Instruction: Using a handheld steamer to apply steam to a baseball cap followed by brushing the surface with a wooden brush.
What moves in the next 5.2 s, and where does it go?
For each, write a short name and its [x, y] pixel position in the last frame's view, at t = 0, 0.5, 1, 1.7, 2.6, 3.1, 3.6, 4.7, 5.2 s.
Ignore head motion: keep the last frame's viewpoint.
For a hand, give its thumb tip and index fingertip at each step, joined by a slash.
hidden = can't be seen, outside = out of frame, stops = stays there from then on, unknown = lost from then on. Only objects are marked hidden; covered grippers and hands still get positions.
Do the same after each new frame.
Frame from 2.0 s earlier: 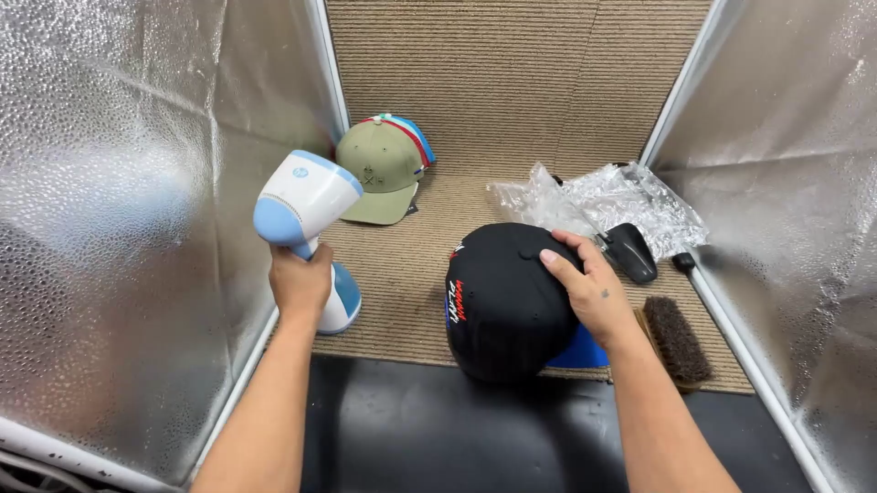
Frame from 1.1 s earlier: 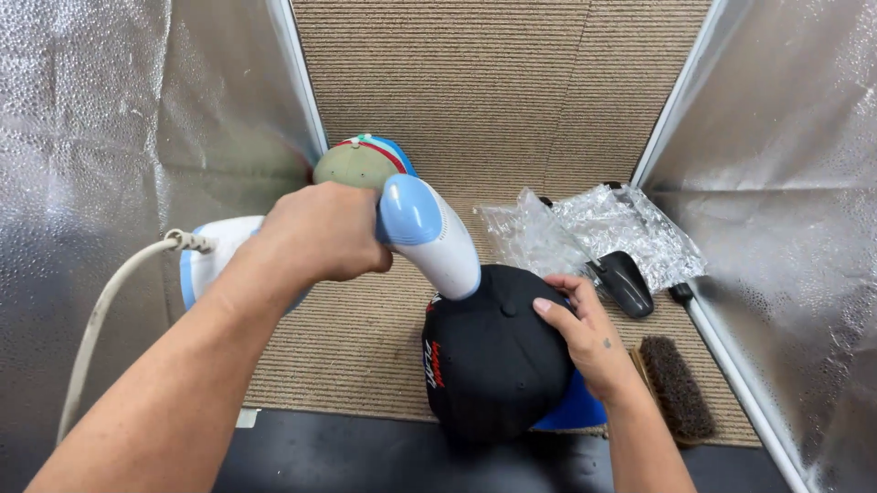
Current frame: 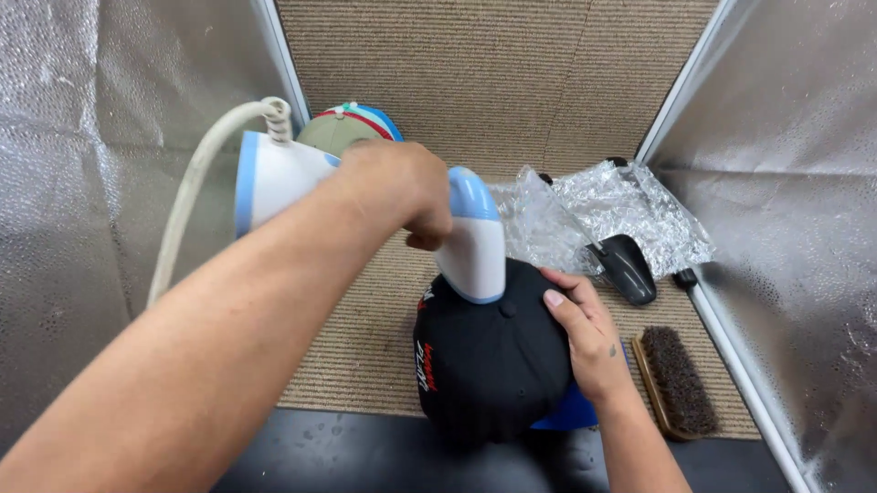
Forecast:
white and blue handheld steamer: [373, 203] [358, 201] [400, 201] [405, 200] [355, 229] [348, 232] [350, 228] [420, 195] [357, 215]
left hand: [409, 236]/[416, 213] [396, 242]/[393, 215] [438, 237]/[444, 212] [441, 229]/[442, 207] [397, 248]/[392, 227] [389, 251]/[387, 227] [392, 249]/[393, 223] [451, 221]/[448, 231] [408, 242]/[408, 224]

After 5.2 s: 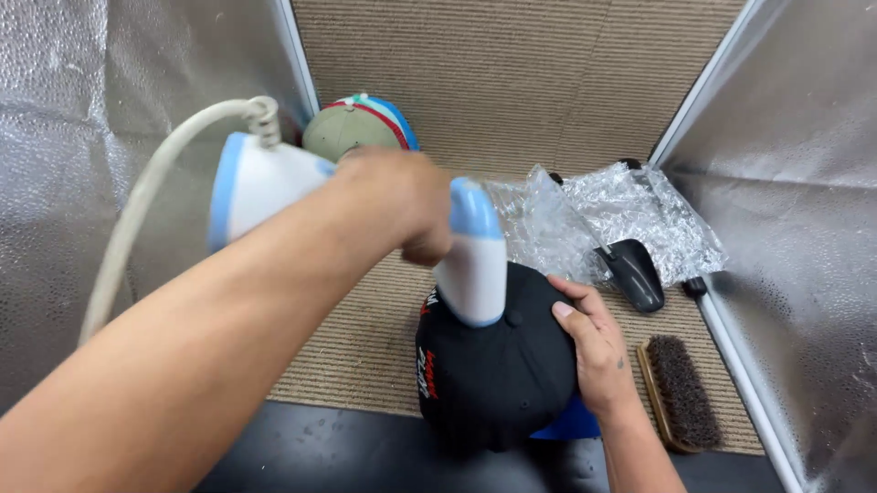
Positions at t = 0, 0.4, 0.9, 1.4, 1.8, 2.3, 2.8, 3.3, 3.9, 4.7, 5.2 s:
white and blue handheld steamer: [363, 216] [350, 227] [329, 302] [399, 373] [411, 440] [390, 450] [378, 436] [362, 408] [359, 441] outside outside
black baseball cap with blue brim: [499, 353] [501, 350] [503, 350] [522, 346] [534, 344] stops
left hand: [414, 246]/[414, 227] [398, 250]/[394, 221] [373, 291]/[352, 281] [419, 338]/[418, 336] [434, 407]/[447, 383] [424, 408]/[417, 416] [413, 390]/[407, 400] [401, 368]/[398, 375] [404, 399]/[396, 413] [458, 483]/[447, 484] [471, 469]/[463, 484]
right hand: [562, 309]/[549, 282] [558, 303]/[549, 274] [571, 293]/[563, 271] [597, 339]/[611, 299] [597, 304]/[565, 266] [517, 266]/[512, 254] [517, 279]/[505, 268] [514, 274]/[509, 259] [516, 274]/[508, 259] stops

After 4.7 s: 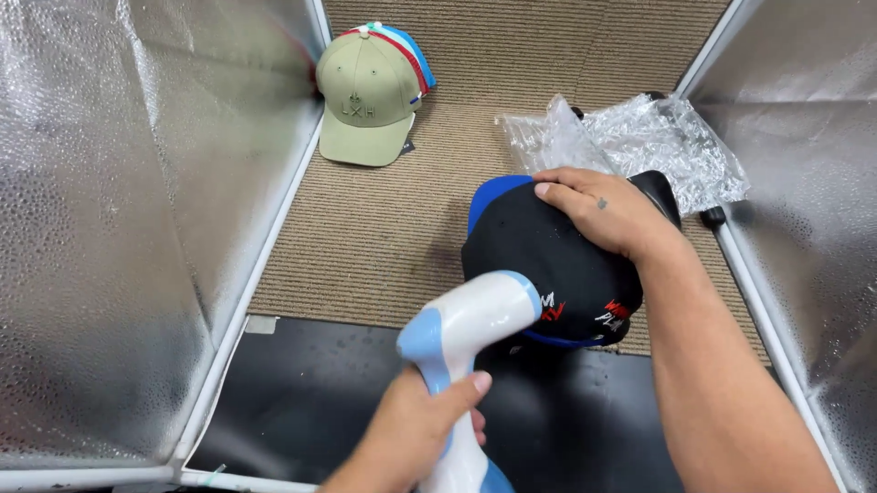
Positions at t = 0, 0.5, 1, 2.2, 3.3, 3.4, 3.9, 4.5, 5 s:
white and blue handheld steamer: [449, 404] [473, 406] [485, 409] [461, 380] [457, 392] [455, 391] [410, 339] [380, 217] [448, 147]
left hand: [482, 379]/[471, 384] [494, 367]/[486, 383] [503, 378]/[499, 398] [466, 331]/[472, 359] [478, 367]/[483, 373] [480, 364]/[482, 372] [434, 297]/[426, 315] [452, 216]/[416, 180] [497, 146]/[478, 137]
right hand: [544, 187]/[531, 183] [546, 188]/[533, 182] [544, 189]/[532, 183] [545, 189]/[533, 181] [543, 190]/[531, 183] [542, 189]/[532, 182] [542, 190]/[530, 184] [560, 155]/[549, 167] [584, 146]/[559, 175]

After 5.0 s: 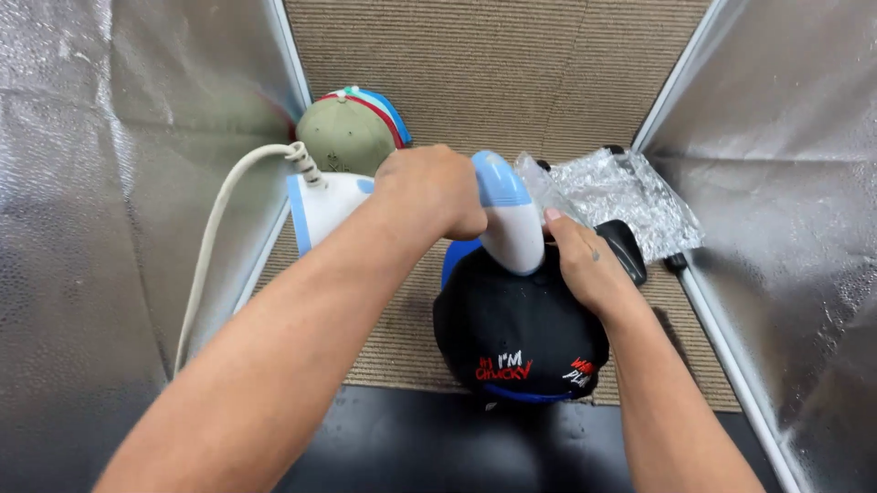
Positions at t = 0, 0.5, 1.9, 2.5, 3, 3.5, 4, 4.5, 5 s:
white and blue handheld steamer: [418, 208] [375, 233] [397, 306] [411, 295] [361, 384] [425, 465] [443, 466] [430, 448] [389, 392]
left hand: [464, 208]/[447, 197] [425, 235]/[410, 227] [464, 289]/[475, 302] [462, 290]/[470, 287] [398, 358]/[392, 347] [455, 423]/[452, 416] [459, 425]/[463, 437] [443, 413]/[445, 439] [411, 352]/[403, 369]
right hand: [544, 207]/[525, 230] [536, 216]/[525, 241] [537, 236]/[516, 233] [534, 239]/[516, 236] [533, 239]/[515, 237] [531, 238]/[513, 237] [534, 237]/[513, 237] [532, 239]/[513, 235] [527, 237]/[514, 232]

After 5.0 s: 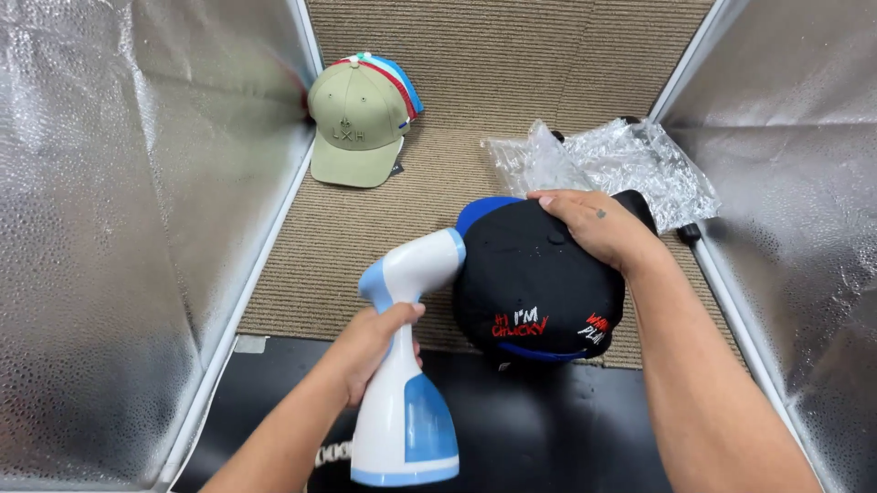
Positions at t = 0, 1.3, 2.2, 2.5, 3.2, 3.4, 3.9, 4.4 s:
white and blue handheld steamer: [404, 351] [406, 192] [310, 291] [377, 349] [409, 330] [436, 333] [366, 306] [403, 262]
left hand: [425, 312]/[417, 330] [469, 199]/[444, 187] [375, 292]/[352, 258] [417, 335]/[401, 310] [432, 300]/[428, 283] [453, 303]/[442, 293] [430, 311]/[392, 266] [465, 256]/[449, 237]
right hand: [543, 200]/[529, 196] [549, 186]/[525, 206] [539, 198]/[525, 193] [576, 190]/[540, 182] [589, 212]/[566, 200] [589, 230]/[573, 218] [532, 180]/[526, 192] [527, 183]/[517, 188]

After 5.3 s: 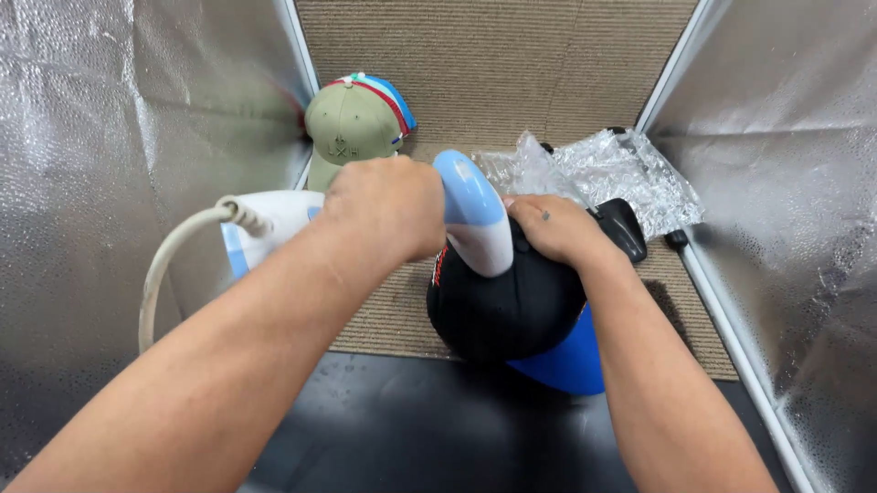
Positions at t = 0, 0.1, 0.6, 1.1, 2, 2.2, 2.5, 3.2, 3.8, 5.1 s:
white and blue handheld steamer: [373, 226] [385, 246] [374, 232] [356, 225] [403, 395] [405, 406] [406, 394] [403, 388] [389, 363] [463, 427]
left hand: [423, 215]/[408, 217] [444, 238]/[429, 239] [429, 228]/[412, 224] [408, 226]/[389, 220] [424, 342]/[420, 367] [429, 354]/[427, 376] [425, 340]/[425, 366] [416, 334]/[417, 363] [409, 306]/[408, 336] [473, 399]/[488, 448]

